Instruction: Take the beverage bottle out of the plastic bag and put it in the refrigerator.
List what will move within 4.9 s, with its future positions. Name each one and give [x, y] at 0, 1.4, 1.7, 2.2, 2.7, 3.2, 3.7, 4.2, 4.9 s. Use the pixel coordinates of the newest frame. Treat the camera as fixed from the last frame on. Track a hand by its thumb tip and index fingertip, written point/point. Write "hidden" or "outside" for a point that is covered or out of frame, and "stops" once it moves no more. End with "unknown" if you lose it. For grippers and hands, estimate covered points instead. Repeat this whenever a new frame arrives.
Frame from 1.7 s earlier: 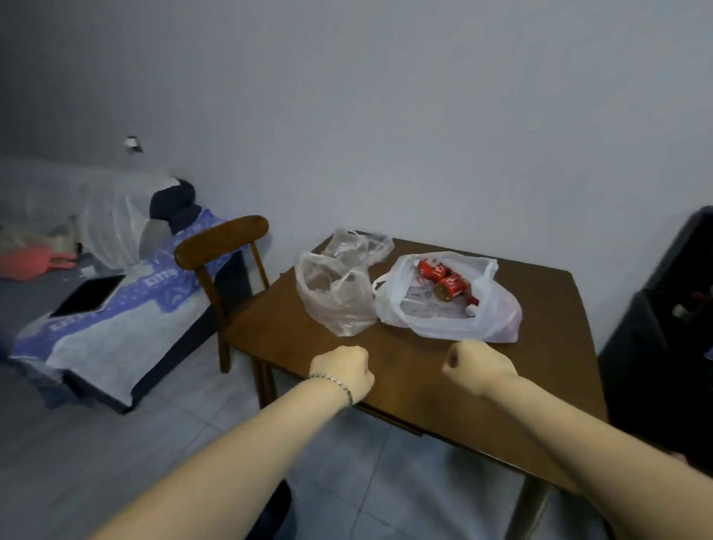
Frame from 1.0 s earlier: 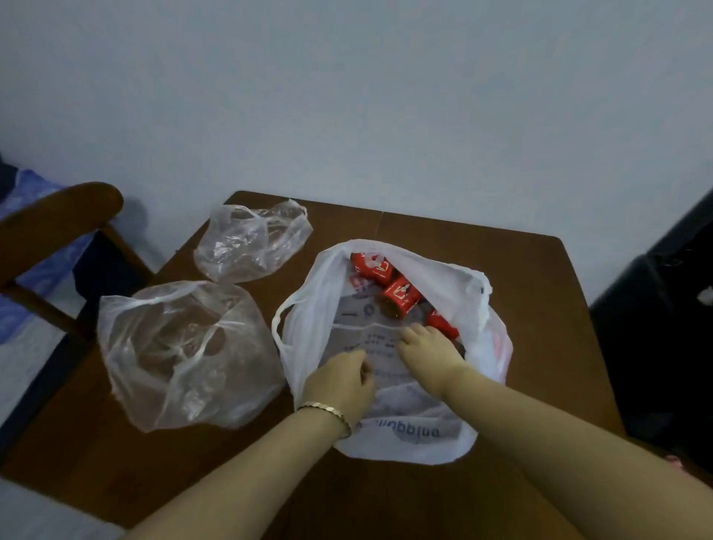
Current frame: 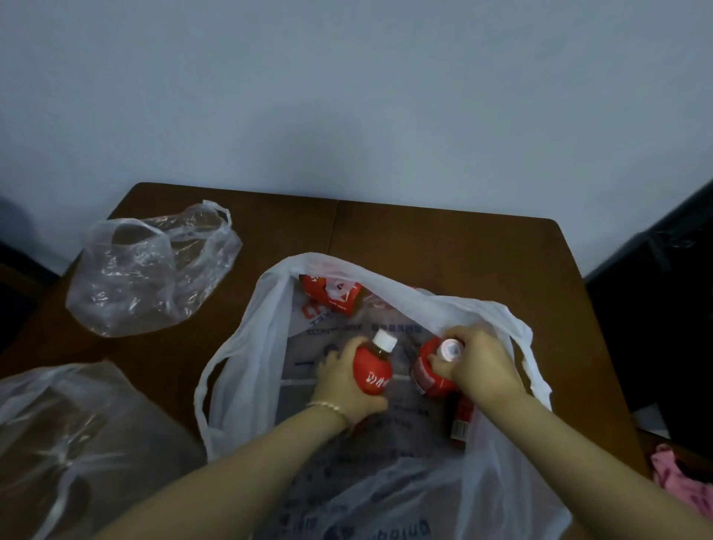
red juice bottle with white cap: [372, 366] [304, 466] [303, 462] [303, 461] [298, 469] [315, 517] outside hidden hidden
red juice bottle with white cap: [436, 366] [400, 487] [402, 483] [403, 481] [397, 493] [379, 484] [371, 495] hidden hidden
red juice bottle with white cap: [461, 421] hidden [485, 421] [455, 390] [434, 479] [438, 500] outside hidden hidden
large white printed plastic bag: [377, 401] [369, 439] [390, 445] [390, 445] [390, 445] [390, 445] [390, 445] [390, 445] hidden
left hand: [386, 400]/[369, 337] [410, 498]/[384, 469] [414, 499]/[385, 465] [413, 499]/[387, 464] [404, 519]/[383, 483] [385, 491]/[366, 455] [381, 475]/[336, 451] unknown
right hand: [429, 358]/[437, 342] [457, 453]/[439, 426] [515, 461]/[509, 431] [427, 426]/[432, 391] [397, 434]/[399, 404] [419, 473]/[424, 438] [405, 515]/[435, 496] unknown

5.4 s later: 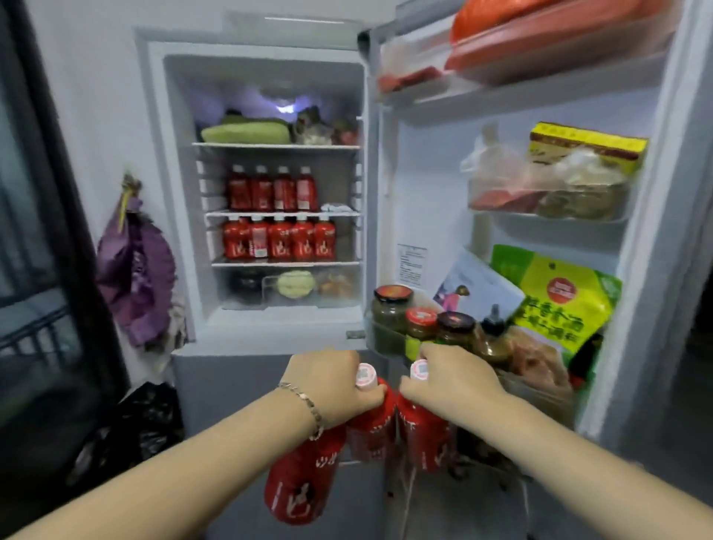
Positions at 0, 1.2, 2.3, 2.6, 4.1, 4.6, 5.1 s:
red juice bottle with white cap: [304, 473] [198, 218] [224, 197] [251, 197] [224, 181] hidden hidden
red juice bottle with white cap: [371, 418] [224, 202] [246, 179] [273, 185] [254, 183] [254, 183] hidden
red juice bottle with white cap: [426, 423] [255, 194] hidden hidden [242, 186] [242, 186] hidden
left hand: [394, 377]/[355, 382] [237, 192]/[219, 194] [260, 160]/[237, 163] [259, 153]/[253, 156] [244, 204]/[240, 197] [340, 307]/[340, 308] unknown
right hand: [400, 374]/[417, 373] [240, 164]/[255, 170] [242, 186]/[247, 169] [267, 183]/[281, 173] [273, 210]/[279, 209] [345, 322]/[351, 327] unknown

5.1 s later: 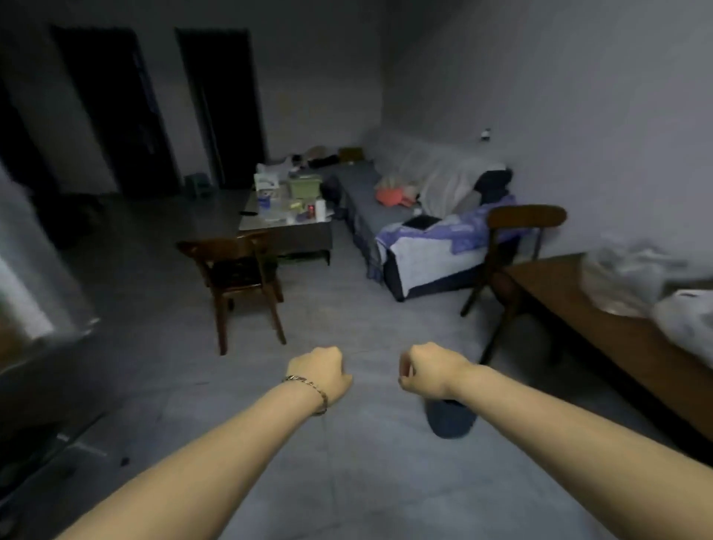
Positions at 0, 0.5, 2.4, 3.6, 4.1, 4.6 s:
red juice bottle with white cap: hidden outside outside [538, 246] [256, 348] outside
large white printed plastic bag: [687, 323] [687, 323] outside hidden hidden hidden
left hand: [345, 370]/[338, 370] [598, 333]/[593, 340] outside [464, 271]/[458, 273] [154, 397]/[145, 401] unknown
right hand: [400, 377]/[406, 380] [663, 361]/[659, 371] outside [497, 245]/[504, 238] [198, 348]/[206, 332] unknown

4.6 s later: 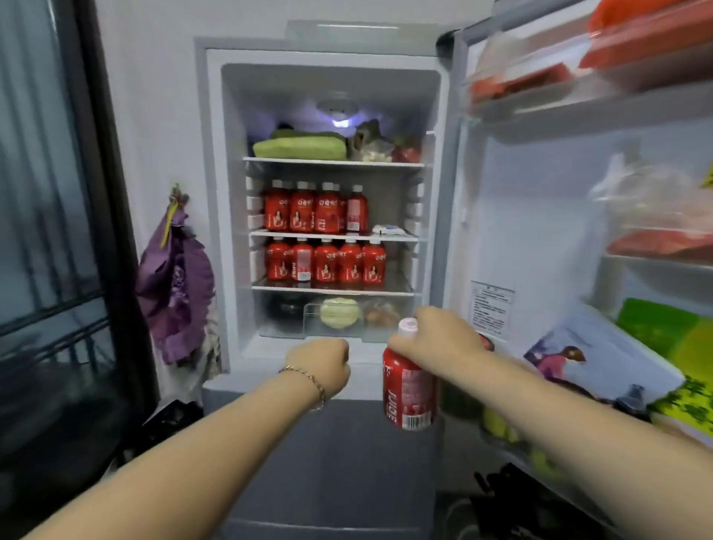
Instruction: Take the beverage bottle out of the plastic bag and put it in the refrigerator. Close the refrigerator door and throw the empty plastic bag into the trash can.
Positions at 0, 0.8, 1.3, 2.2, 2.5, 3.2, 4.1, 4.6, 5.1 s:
red juice bottle with white cap: [408, 381] [358, 213] [348, 211] [346, 209] [346, 209] [346, 209] hidden hidden hidden
grey refrigerator door with magnets: [596, 239] [596, 239] [596, 239] [596, 239] [596, 239] [604, 250] [349, 292] [295, 250] [303, 235]
left hand: [342, 353]/[346, 352] [298, 220]/[302, 221] [297, 230]/[299, 238] [349, 300]/[345, 310] [443, 365]/[442, 372] [504, 412]/[495, 426] [182, 436]/[171, 459] [97, 358]/[97, 367] [131, 325]/[136, 330]
right hand: [389, 332]/[406, 328] [353, 185]/[365, 190] [332, 205]/[363, 195] [423, 306]/[429, 312] [672, 406]/[702, 407] outside [250, 484]/[276, 456] [159, 340]/[166, 322] [195, 309]/[209, 280]

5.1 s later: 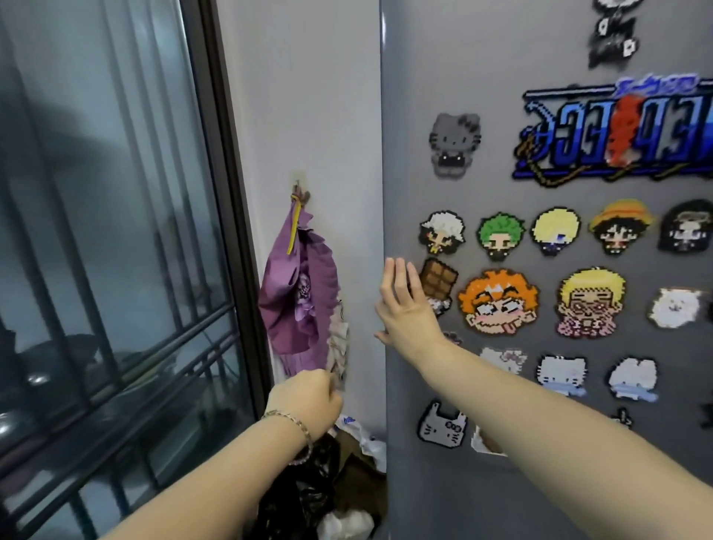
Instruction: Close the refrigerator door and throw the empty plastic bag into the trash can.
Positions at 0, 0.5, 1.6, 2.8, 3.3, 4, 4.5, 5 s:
grey refrigerator door with magnets: [563, 245] [588, 216] hidden hidden hidden hidden hidden hidden
left hand: [333, 383]/[332, 386] [355, 390]/[352, 396] unknown
right hand: [390, 351]/[404, 310] [414, 384]/[412, 353] unknown

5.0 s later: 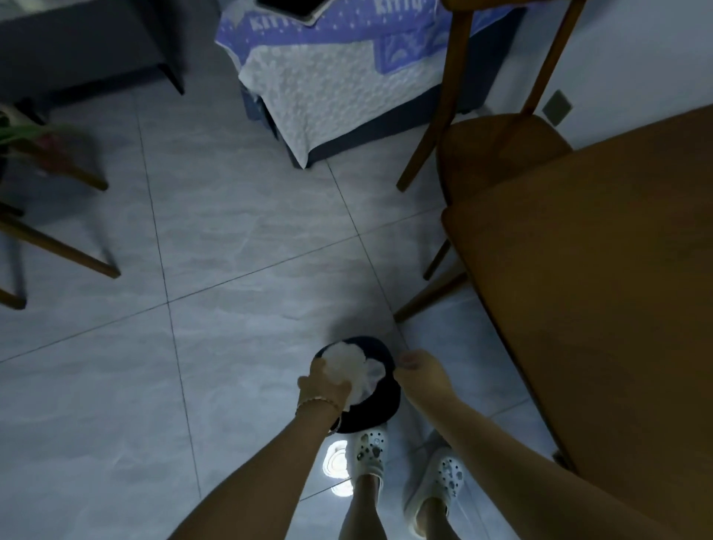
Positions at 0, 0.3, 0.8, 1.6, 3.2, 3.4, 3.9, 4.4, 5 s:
larger clear plastic bag: [352, 372] [352, 370] [373, 397] hidden hidden hidden hidden hidden hidden
small clear plastic bag: outside outside outside outside [504, 390] [389, 379] [360, 388] [368, 402] hidden
left hand: [350, 380]/[325, 362] [356, 381]/[329, 370] [413, 312]/[412, 326] outside [519, 371]/[519, 361] [366, 370]/[373, 370] [355, 398]/[339, 373] [377, 354]/[377, 360] outside
right hand: [399, 371]/[397, 367] [412, 378]/[408, 370] [473, 317]/[464, 319] outside [517, 373]/[505, 353] [446, 392]/[428, 385] [427, 398]/[421, 406] [456, 388]/[445, 387] outside

